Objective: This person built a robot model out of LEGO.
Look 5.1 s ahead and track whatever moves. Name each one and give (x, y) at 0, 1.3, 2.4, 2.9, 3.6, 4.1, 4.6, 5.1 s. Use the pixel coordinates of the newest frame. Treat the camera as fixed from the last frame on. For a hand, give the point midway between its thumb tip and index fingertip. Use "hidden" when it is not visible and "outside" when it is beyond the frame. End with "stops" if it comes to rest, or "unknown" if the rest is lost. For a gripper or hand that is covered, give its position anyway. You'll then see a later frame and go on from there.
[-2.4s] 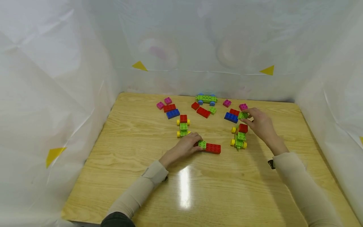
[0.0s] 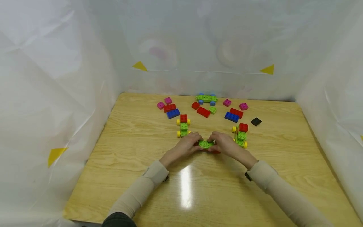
black square brick: (256, 122) (256, 122) hidden (255, 123) (257, 122) (257, 118) (233, 127) (222, 146)
right hand: (209, 147) (209, 145) (250, 116) (259, 118) (258, 122) (259, 117) (237, 128) (224, 147)

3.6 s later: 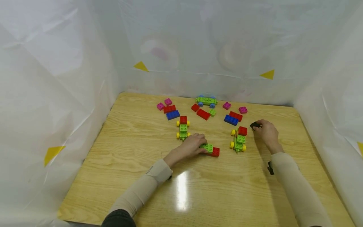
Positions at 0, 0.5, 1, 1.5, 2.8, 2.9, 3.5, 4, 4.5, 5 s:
black square brick: (256, 125) (257, 121) (233, 130) (222, 148) stops
right hand: (257, 125) (259, 120) (236, 131) (224, 149) (222, 150) stops

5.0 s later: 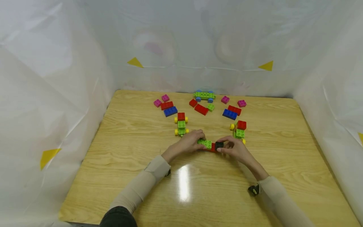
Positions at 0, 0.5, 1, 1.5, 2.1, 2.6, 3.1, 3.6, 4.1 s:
left hand: (208, 145) (207, 144) (208, 144) (208, 145) (197, 131) (172, 112) (171, 112) (169, 113) (165, 114)

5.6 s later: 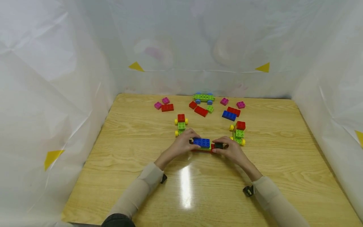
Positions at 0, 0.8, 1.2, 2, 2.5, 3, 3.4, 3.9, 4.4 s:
right hand: (214, 146) (214, 146) (214, 146) (214, 146) (215, 145) (233, 116) (237, 112) (233, 115) (233, 116)

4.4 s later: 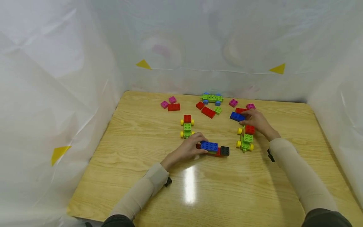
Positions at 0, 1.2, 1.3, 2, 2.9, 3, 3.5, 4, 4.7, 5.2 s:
blue rectangular brick: (238, 117) (242, 114) (236, 120) (212, 143) stops
left hand: (210, 148) (210, 148) (210, 147) (209, 147) (209, 147) (209, 147) (207, 144) (207, 145) (206, 143) (189, 117)
right hand: (242, 119) (247, 117) (241, 122) (216, 145) (213, 146) (213, 145) (214, 145) (214, 145) (214, 146) (209, 144)

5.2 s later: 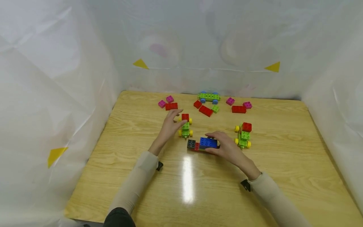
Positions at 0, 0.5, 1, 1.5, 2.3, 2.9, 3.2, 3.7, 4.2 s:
long red LEGO base assembly: (206, 149) (206, 150) (208, 148) (210, 135) (204, 132) stops
blue rectangular brick: (209, 143) (208, 143) (213, 141) (219, 126) (209, 122) (204, 123) stops
green car with yellow wheels and red brick: (185, 126) (185, 127) (183, 129) (186, 135) (189, 140) stops
left hand: (187, 116) (188, 117) (186, 120) (189, 127) (192, 130) stops
right hand: (207, 142) (205, 144) (210, 142) (214, 127) (205, 124) (201, 124) stops

